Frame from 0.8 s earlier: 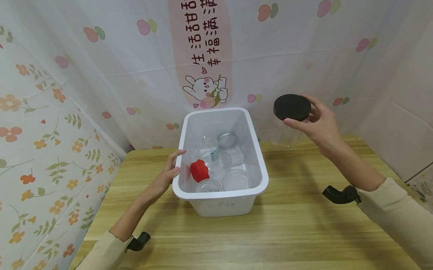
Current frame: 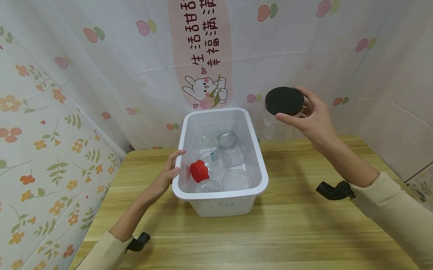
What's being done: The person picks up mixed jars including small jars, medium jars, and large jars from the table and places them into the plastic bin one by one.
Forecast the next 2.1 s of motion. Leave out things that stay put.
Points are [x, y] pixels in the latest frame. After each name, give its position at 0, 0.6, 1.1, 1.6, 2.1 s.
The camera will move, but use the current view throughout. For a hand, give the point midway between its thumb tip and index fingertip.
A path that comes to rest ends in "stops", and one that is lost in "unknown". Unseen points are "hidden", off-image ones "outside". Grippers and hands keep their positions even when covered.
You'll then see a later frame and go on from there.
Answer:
large clear jar with black lid: [281, 113] [274, 108] [267, 106] [259, 104] [248, 105]
right hand: [288, 102] [278, 98] [269, 100] [260, 101] [247, 105]

